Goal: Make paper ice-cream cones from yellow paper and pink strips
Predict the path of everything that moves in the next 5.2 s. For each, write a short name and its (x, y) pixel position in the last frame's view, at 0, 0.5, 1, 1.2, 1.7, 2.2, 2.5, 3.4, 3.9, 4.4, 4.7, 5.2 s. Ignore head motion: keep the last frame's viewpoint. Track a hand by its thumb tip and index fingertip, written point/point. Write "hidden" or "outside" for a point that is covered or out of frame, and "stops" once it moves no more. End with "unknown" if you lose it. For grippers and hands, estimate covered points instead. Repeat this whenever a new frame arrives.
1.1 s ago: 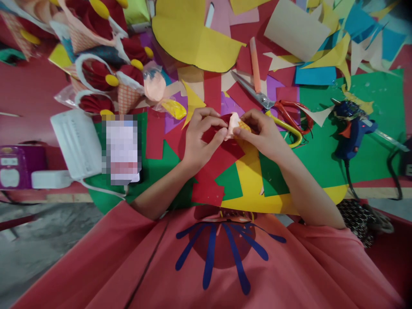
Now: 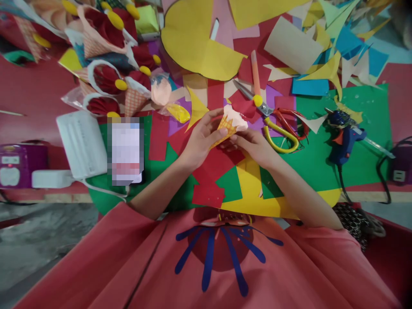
paper ice-cream cone with yellow waffle base, pink rim and red top: (234, 118) (233, 118) (232, 124) (233, 123) (235, 125) (232, 125) (233, 126) (230, 127) (231, 125) (235, 126) (233, 124) (231, 118)
left hand: (228, 130)/(228, 111) (230, 135)/(223, 115) (239, 145)/(231, 120) (236, 140)/(228, 127) (239, 146)/(224, 115) (237, 144)/(225, 105) (236, 144)/(228, 105) (221, 147)/(227, 113) (233, 143)/(235, 126) (239, 145)/(241, 131) (238, 143)/(236, 128) (237, 135)/(238, 122)
right hand: (229, 135)/(226, 136) (240, 126)/(241, 115) (243, 123)/(237, 116) (247, 122)/(240, 113) (249, 122)/(243, 115) (257, 125)/(247, 118) (257, 125)/(243, 120) (242, 136)/(238, 137) (247, 132)/(244, 118) (250, 124)/(245, 109) (250, 125)/(246, 106) (239, 139)/(232, 127)

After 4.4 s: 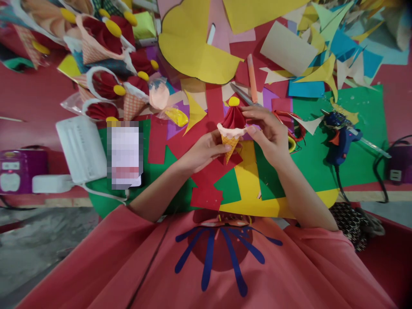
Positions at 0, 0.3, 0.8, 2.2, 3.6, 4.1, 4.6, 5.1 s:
paper ice-cream cone with yellow waffle base, pink rim and red top: (232, 130) (230, 127) (228, 122) (235, 132) (233, 129) (229, 126) (211, 105) (71, 37)
left hand: (237, 148)/(239, 134) (235, 146)/(234, 131) (234, 138)/(235, 125) (237, 149)/(234, 135) (238, 146)/(237, 131) (235, 142)/(231, 129) (214, 122)/(208, 113) (100, 62)/(75, 58)
right hand: (247, 127)/(241, 112) (246, 128)/(243, 109) (236, 142)/(228, 130) (242, 132)/(239, 137) (265, 121)/(245, 123) (257, 127)/(240, 123) (256, 119)/(252, 117) (254, 118)/(252, 120)

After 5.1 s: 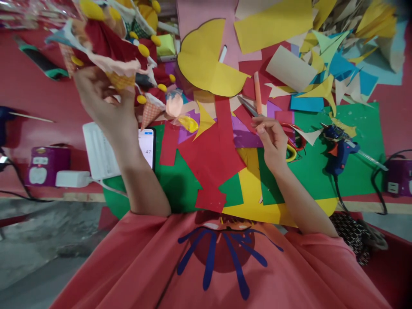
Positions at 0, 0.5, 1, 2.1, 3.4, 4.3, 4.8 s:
paper ice-cream cone with yellow waffle base, pink rim and red top: (115, 60) (166, 97) (173, 107) stops
large rounded yellow paper with black outline: (207, 63) (207, 63) (207, 63) (229, 122) (222, 143) (215, 143) (195, 132)
scissors with red and yellow handles: (264, 120) (264, 120) (264, 120) (264, 120) (274, 130) (285, 120) (292, 169)
left hand: (132, 78)/(112, 75) (151, 100)/(146, 65) (228, 112)/(232, 108) (248, 168)/(257, 153) (216, 158)/(216, 147) (218, 164)/(215, 151) (203, 150)/(208, 139)
right hand: (259, 129)/(256, 130) (256, 130)/(253, 132) (256, 130)/(252, 132) (256, 128)/(255, 116) (267, 151)/(263, 143) (281, 139)/(281, 119) (330, 174)/(277, 178)

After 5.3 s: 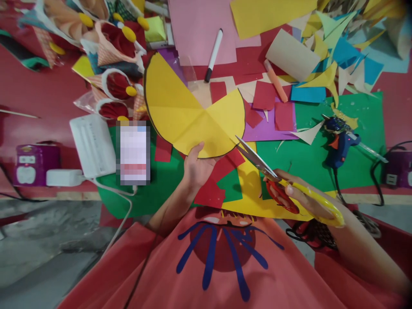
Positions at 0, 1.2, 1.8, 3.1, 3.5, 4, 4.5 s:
large rounded yellow paper with black outline: (192, 120) (193, 118) (192, 117) (201, 120) (202, 121) (205, 120) (208, 121)
scissors with red and yellow handles: (276, 178) hidden (264, 175) (261, 173) stops
left hand: (204, 140)/(208, 130) (206, 141)/(210, 130) (204, 140)/(208, 130) (217, 148)/(204, 131) (217, 149)/(205, 133) (220, 152)/(212, 139) (222, 154)/(217, 143)

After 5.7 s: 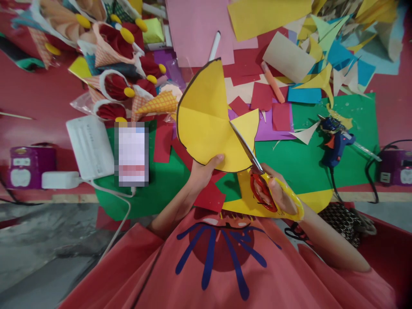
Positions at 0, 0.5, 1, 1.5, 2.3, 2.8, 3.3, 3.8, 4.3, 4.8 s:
large rounded yellow paper with black outline: (207, 121) (198, 112) (209, 98) (217, 104) (206, 61) (208, 78) stops
small yellow paper wedge: (247, 129) (240, 122) (240, 122) (246, 117) (264, 138) (239, 141) (236, 139) (236, 141) stops
scissors with red and yellow handles: hidden (282, 153) (290, 114) (270, 111) stops
orange marker: (274, 84) (274, 84) (274, 84) (274, 84) (274, 84) (274, 84) (273, 85) (284, 74) (243, 129) (262, 126)
left hand: (222, 154)/(216, 143) (218, 146)/(212, 140) (211, 131)/(208, 126) (215, 138)/(214, 136) (217, 87)/(220, 92) (231, 135)/(231, 130) (230, 137)/(235, 128) (239, 150)/(244, 132) (231, 139)/(237, 130) (236, 142)/(238, 127)

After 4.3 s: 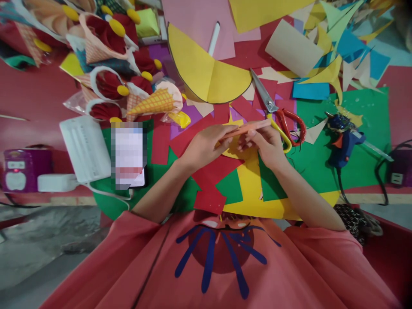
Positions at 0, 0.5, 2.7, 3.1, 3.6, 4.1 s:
small yellow paper wedge: (234, 144) (234, 144) (234, 144) (231, 137) (230, 131) (231, 142)
orange marker: (245, 129) (265, 127) (266, 130) (269, 110) (280, 139) (280, 125)
left hand: (232, 139)/(239, 130) (237, 143)/(239, 126) (228, 195)/(245, 192) (238, 154)/(238, 142) (226, 152)/(237, 145) (229, 150)/(239, 138)
right hand: (247, 129)/(240, 134) (261, 125)/(249, 129) (259, 123)/(256, 116) (260, 121)/(259, 115) (259, 123)/(261, 127) (264, 111)/(261, 119)

